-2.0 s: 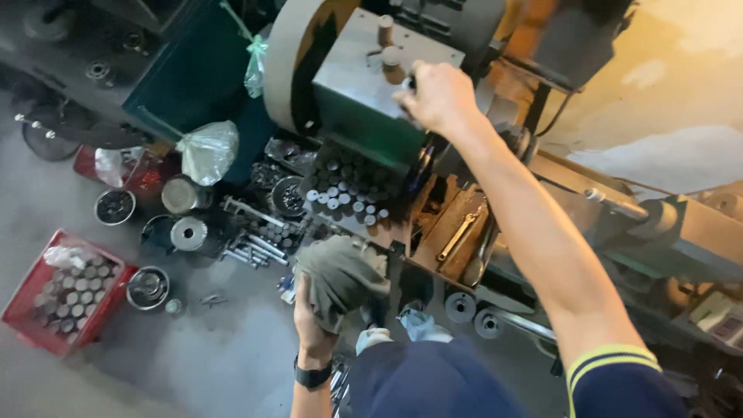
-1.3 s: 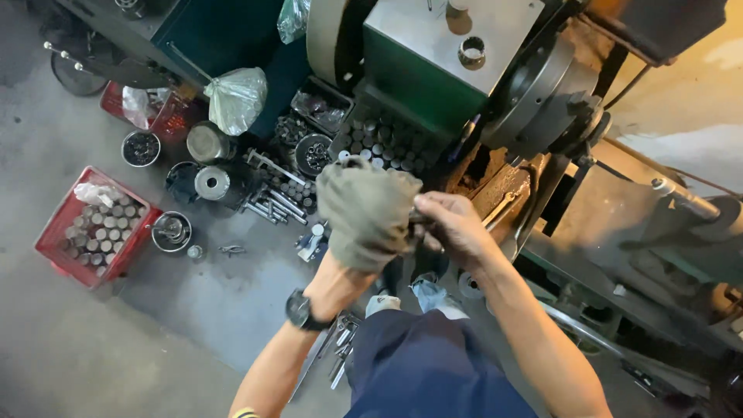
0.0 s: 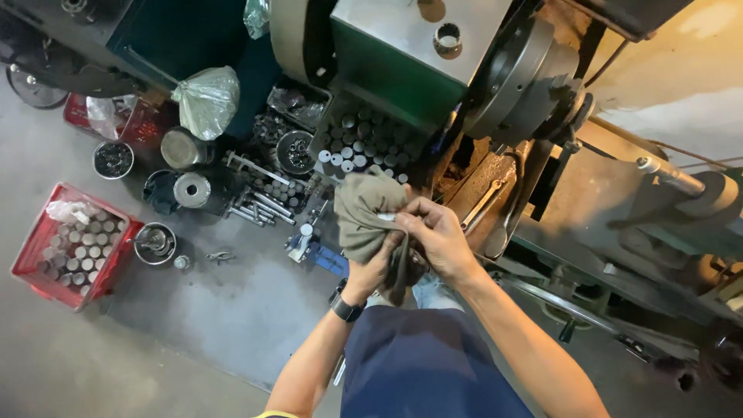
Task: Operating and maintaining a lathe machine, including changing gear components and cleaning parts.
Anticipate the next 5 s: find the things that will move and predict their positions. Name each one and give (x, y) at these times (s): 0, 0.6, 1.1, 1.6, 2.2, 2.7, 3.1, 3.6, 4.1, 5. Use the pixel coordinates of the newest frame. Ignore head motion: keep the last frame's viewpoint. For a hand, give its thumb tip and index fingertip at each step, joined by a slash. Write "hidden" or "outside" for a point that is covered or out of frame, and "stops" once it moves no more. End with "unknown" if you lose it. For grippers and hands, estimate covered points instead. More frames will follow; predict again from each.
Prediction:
grey cloth rag: (371, 221) (353, 154) (345, 126) (387, 172) (368, 137) (362, 164) stops
hollow steel pin: (390, 217) (468, 211) (412, 166) (435, 171) (434, 158) (491, 209) (547, 222) (562, 230) (557, 209) (538, 141)
needle roller bearing cage: (447, 38) (447, 38) (447, 38) (447, 38) (447, 38) (433, 48) (539, 177) (602, 230) (610, 207) (564, 130)
round lathe chuck: (525, 87) (525, 87) (525, 87) (525, 87) (525, 87) (525, 87) (525, 87) (525, 87) (525, 87) (510, 89)
left hand: (396, 234)/(393, 220) (343, 147)/(340, 120) (334, 120)/(310, 110) (373, 163)/(355, 125) (369, 144)/(352, 105) (433, 56)/(422, 17) (507, 188)/(517, 152) (557, 239)/(575, 213) (583, 213)/(601, 189) (513, 63)/(518, 38)
right hand: (402, 217)/(403, 218) (478, 213)/(472, 206) (416, 175)/(414, 170) (448, 177)/(444, 173) (444, 163)/(441, 158) (492, 222)/(492, 197) (544, 236)/(557, 213) (559, 243)/(568, 222) (555, 222)/(559, 202) (532, 149)/(543, 135)

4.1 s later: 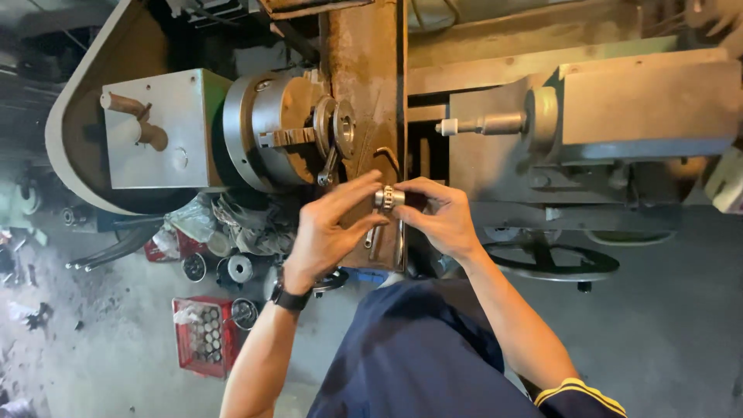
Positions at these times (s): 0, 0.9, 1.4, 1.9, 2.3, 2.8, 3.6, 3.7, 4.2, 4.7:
hollow steel pin: (394, 197) (360, 95) (355, 88) (358, 94) (349, 124) (352, 120) (356, 124) (355, 125) hidden hidden
needle roller bearing cage: (385, 197) (349, 125) (346, 121) (345, 122) hidden hidden hidden hidden hidden hidden
round lathe chuck: (273, 131) (280, 121) (281, 121) (279, 117) (281, 117) (282, 122) (292, 104) (290, 106) (290, 101) (278, 113)
left hand: (373, 213)/(370, 183) (248, 111)/(237, 88) (250, 110)/(238, 89) (252, 107)/(238, 82) (252, 104)/(245, 76) (249, 106)/(246, 83) (328, 181)/(354, 124) (322, 161)/(354, 126) (333, 143)/(353, 127) (327, 150)/(349, 135)
right hand: (397, 212)/(394, 188) (358, 143)/(363, 121) (358, 142)/(361, 116) (357, 136)/(360, 117) (343, 86)/(324, 108) (347, 87)/(327, 117) (350, 88)/(326, 113) (349, 88)/(325, 118) (347, 90)/(324, 122) (336, 99)/(325, 134)

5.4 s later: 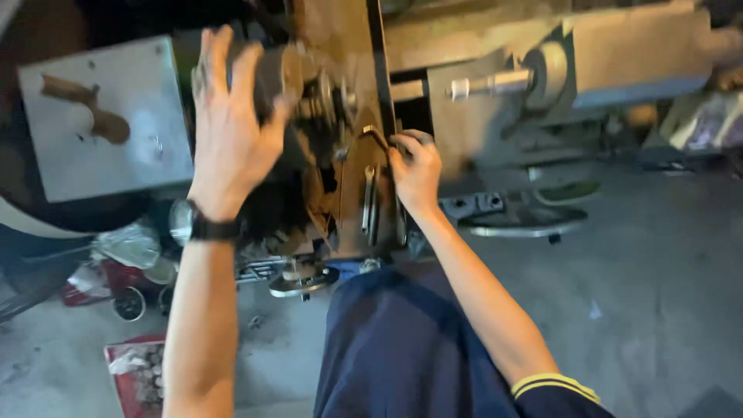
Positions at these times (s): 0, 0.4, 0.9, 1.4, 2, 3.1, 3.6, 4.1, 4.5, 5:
long bent metal bar: (395, 174) (389, 179) (393, 186) (333, 222) (348, 193) (348, 185) (332, 187) (329, 182) (324, 185) (344, 207)
round lathe chuck: (269, 91) (265, 90) (253, 99) (243, 86) stops
left hand: (295, 109)/(273, 59) (290, 97)/(261, 61) (289, 105)/(255, 71) (334, 75)/(328, 35) (362, 107)/(366, 90) (362, 106)/(370, 85) (376, 109)/(372, 85) (376, 109)/(368, 79) (376, 102)/(364, 72) (378, 108)/(368, 77)
right hand: (392, 151)/(393, 139) (379, 240)/(399, 213) (396, 217)/(408, 207) (362, 267)/(340, 254) (371, 209)/(346, 205) (352, 205)/(344, 201) (332, 202)/(323, 198) (330, 198)/(322, 191) (329, 206)/(319, 201) (371, 237)/(354, 241)

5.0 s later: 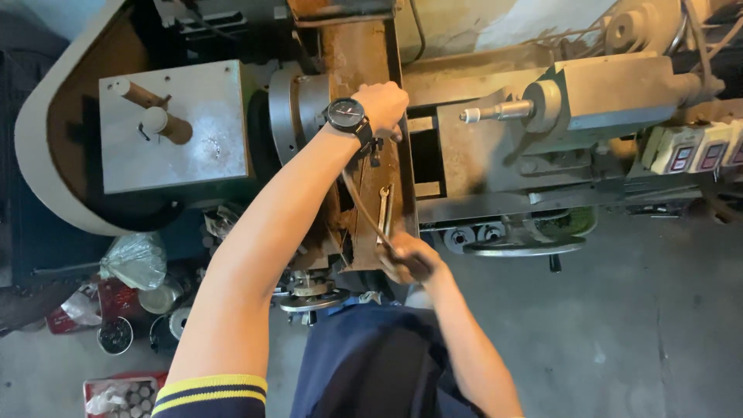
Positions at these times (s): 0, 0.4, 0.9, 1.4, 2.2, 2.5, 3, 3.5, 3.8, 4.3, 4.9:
grey cloth rag: (221, 223) (221, 223) (221, 223) (228, 243) hidden hidden (251, 232) stops
hollow steel pin: hidden (387, 100) (184, 150) (182, 157) stops
long bent metal bar: (371, 223) (395, 200) (398, 193) stops
thin metal scraper blade: hidden hidden hidden hidden hidden hidden hidden hidden (611, 168) (612, 239) (503, 231)
left hand: (396, 142)/(388, 118) (383, 132)/(377, 92) (177, 167)/(144, 142) (222, 250)/(210, 235) (390, 266)/(390, 255) (598, 256)/(598, 233) (569, 244)/(563, 233) (508, 248)/(504, 239) (519, 243)/(516, 237) (611, 231)/(609, 217) (496, 264)/(495, 254)
right hand: (396, 251)/(379, 256) (403, 231)/(407, 217) (292, 264)/(284, 244) (227, 228)/(232, 220) (572, 218)/(585, 207) (606, 188)/(650, 163) (604, 175)/(625, 158) (550, 132)/(552, 126) (614, 174)/(607, 170) (624, 251)/(608, 243) (504, 238)/(496, 236)

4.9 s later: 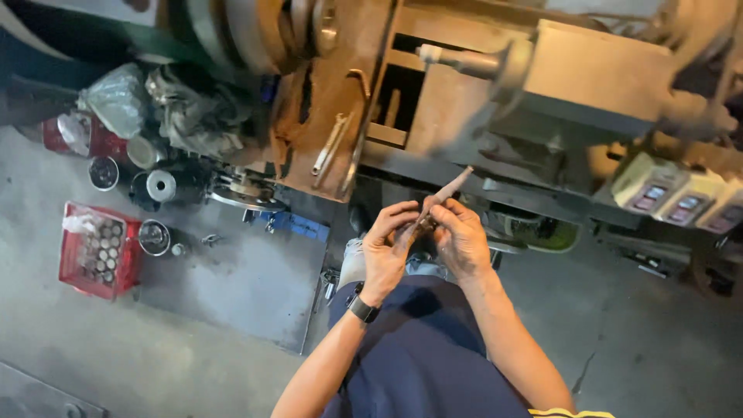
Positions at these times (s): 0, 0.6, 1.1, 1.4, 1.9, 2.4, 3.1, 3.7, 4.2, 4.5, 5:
thin metal scraper blade: (439, 200) (343, 150) (336, 124) (366, 115) (386, 89) (372, 67) (360, 61) (358, 67) stops
left hand: (413, 228)/(414, 217) (304, 200)/(306, 192) (299, 194)/(302, 186) (264, 176)/(264, 169) (95, 22)/outside outside outside outside outside outside outside
right hand: (440, 208)/(433, 203) (351, 156)/(352, 150) (341, 145)/(342, 137) (377, 132)/(375, 132) (395, 100)/(389, 96) (381, 78)/(376, 70) (364, 75)/(346, 43) (359, 75)/(340, 53) stops

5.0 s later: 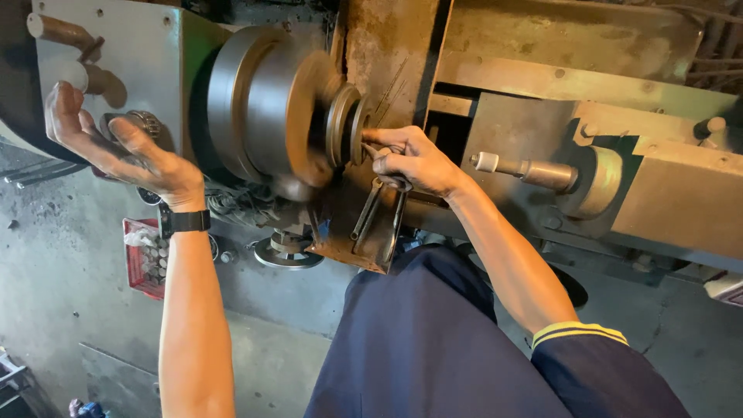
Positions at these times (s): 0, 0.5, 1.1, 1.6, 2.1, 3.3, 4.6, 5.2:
left hand: (117, 126)/(66, 92) (121, 123)/(66, 92) (121, 126)/(63, 93) (125, 131)/(60, 89) (123, 124)/(48, 101) (119, 129)/(49, 114) (129, 126)/(67, 102) (129, 123)/(65, 100)
right hand: (379, 167)/(356, 133) (385, 172)/(361, 139) (381, 172)/(359, 138) (377, 168)/(354, 136) (380, 178)/(361, 151) (372, 179)/(352, 158) (371, 180)/(363, 163) (373, 184)/(352, 153)

